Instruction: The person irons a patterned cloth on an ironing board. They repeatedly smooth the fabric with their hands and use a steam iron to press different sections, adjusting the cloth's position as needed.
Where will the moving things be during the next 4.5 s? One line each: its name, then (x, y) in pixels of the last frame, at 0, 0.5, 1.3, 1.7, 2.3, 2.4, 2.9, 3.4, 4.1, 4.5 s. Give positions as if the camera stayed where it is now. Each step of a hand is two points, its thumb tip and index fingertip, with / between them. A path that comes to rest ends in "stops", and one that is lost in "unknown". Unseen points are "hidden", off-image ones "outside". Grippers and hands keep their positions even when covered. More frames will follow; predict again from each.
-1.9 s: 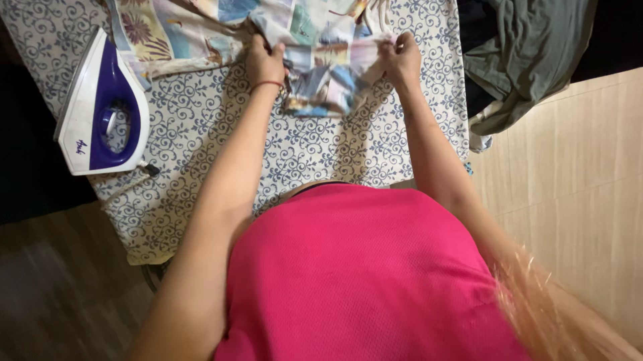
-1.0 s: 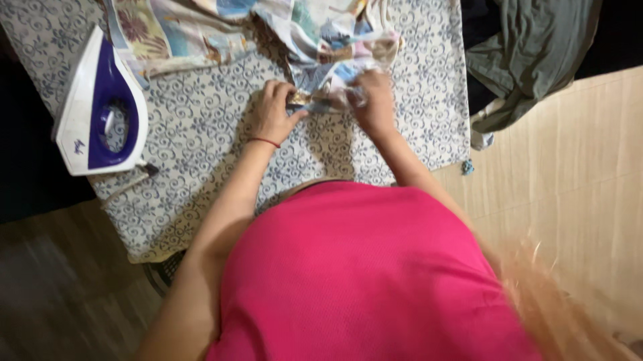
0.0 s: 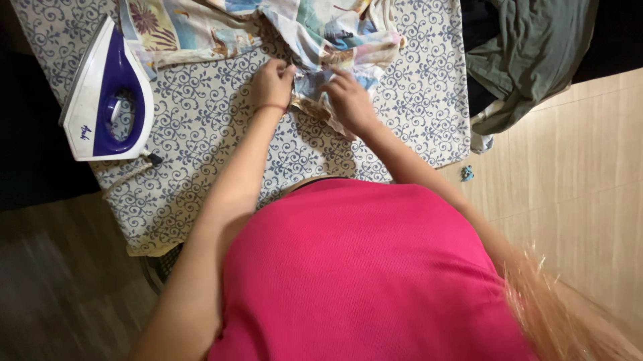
white and purple steam iron: (109, 97) (109, 97) (109, 97) (109, 97) (109, 97) (109, 97) (109, 97) (109, 97) (102, 98) (260, 86)
pastel beach-print shirt: (280, 24) (281, 21) (284, 20) (284, 21) (281, 20) (284, 20) (281, 23) (278, 19) (280, 26) (288, 14)
left hand: (293, 68)/(285, 68) (304, 54)/(291, 42) (297, 90)/(285, 85) (339, 126)/(339, 114) (346, 133)/(350, 130) (347, 134)/(350, 132) (328, 109)/(327, 88) (217, 94)/(218, 85) (141, 106)/(120, 78) (261, 86)/(253, 62)
right hand: (333, 99)/(323, 90) (319, 104)/(312, 74) (346, 100)/(349, 76) (354, 113)/(362, 86) (392, 52)/(395, 52) (390, 53)/(399, 44) (348, 115)/(346, 92) (351, 127)/(351, 104) (301, 125)/(289, 98) (400, 71)/(395, 70)

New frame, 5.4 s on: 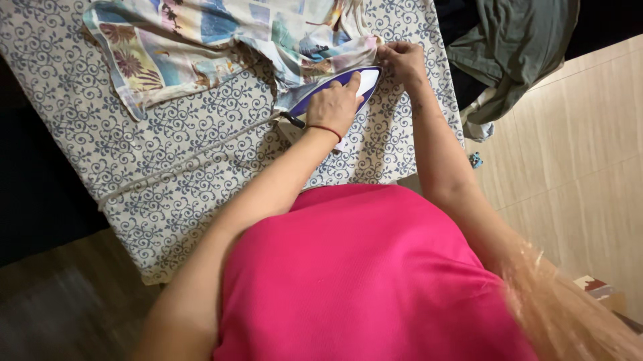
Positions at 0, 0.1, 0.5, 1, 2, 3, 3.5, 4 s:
white and purple steam iron: (336, 96) (333, 97) (317, 103) (288, 111) (256, 112) (300, 101) (294, 119) (302, 118)
left hand: (361, 100)/(353, 74) (358, 100)/(350, 74) (343, 106)/(335, 79) (311, 114)/(302, 88) (272, 111)/(269, 85) (320, 102)/(316, 77) (311, 136)/(323, 114) (321, 130)/(329, 107)
right hand: (381, 49)/(381, 53) (383, 48)/(382, 51) (387, 50)/(384, 51) (446, 40)/(444, 39) (368, 60)/(375, 58) (369, 39)/(374, 40) stops

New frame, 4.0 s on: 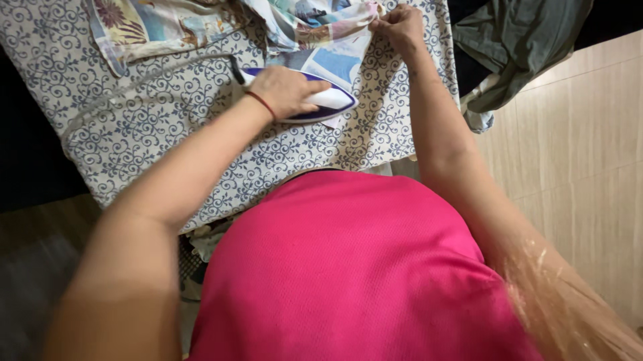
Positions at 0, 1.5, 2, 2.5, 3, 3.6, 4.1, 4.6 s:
white and purple steam iron: (297, 96) (317, 108) (282, 87) (305, 103) (316, 104) (310, 70) (313, 109) (226, 110)
pastel beach-print shirt: (255, 8) (255, 1) (259, 5) (258, 2) outside outside outside (251, 0)
left hand: (318, 111)/(328, 88) (339, 125)/(349, 104) (304, 100)/(312, 73) (326, 109)/(333, 90) (338, 112)/(346, 91) (334, 75)/(331, 44) (335, 117)/(342, 94) (246, 106)/(230, 78)
right hand: (372, 25)/(379, 26) (376, 20)/(386, 21) (377, 24)/(385, 25) (377, 21)/(387, 21) (379, 18)/(390, 18) (382, 17)/(389, 22) (385, 16)/(391, 20) (333, 84)/(334, 63)

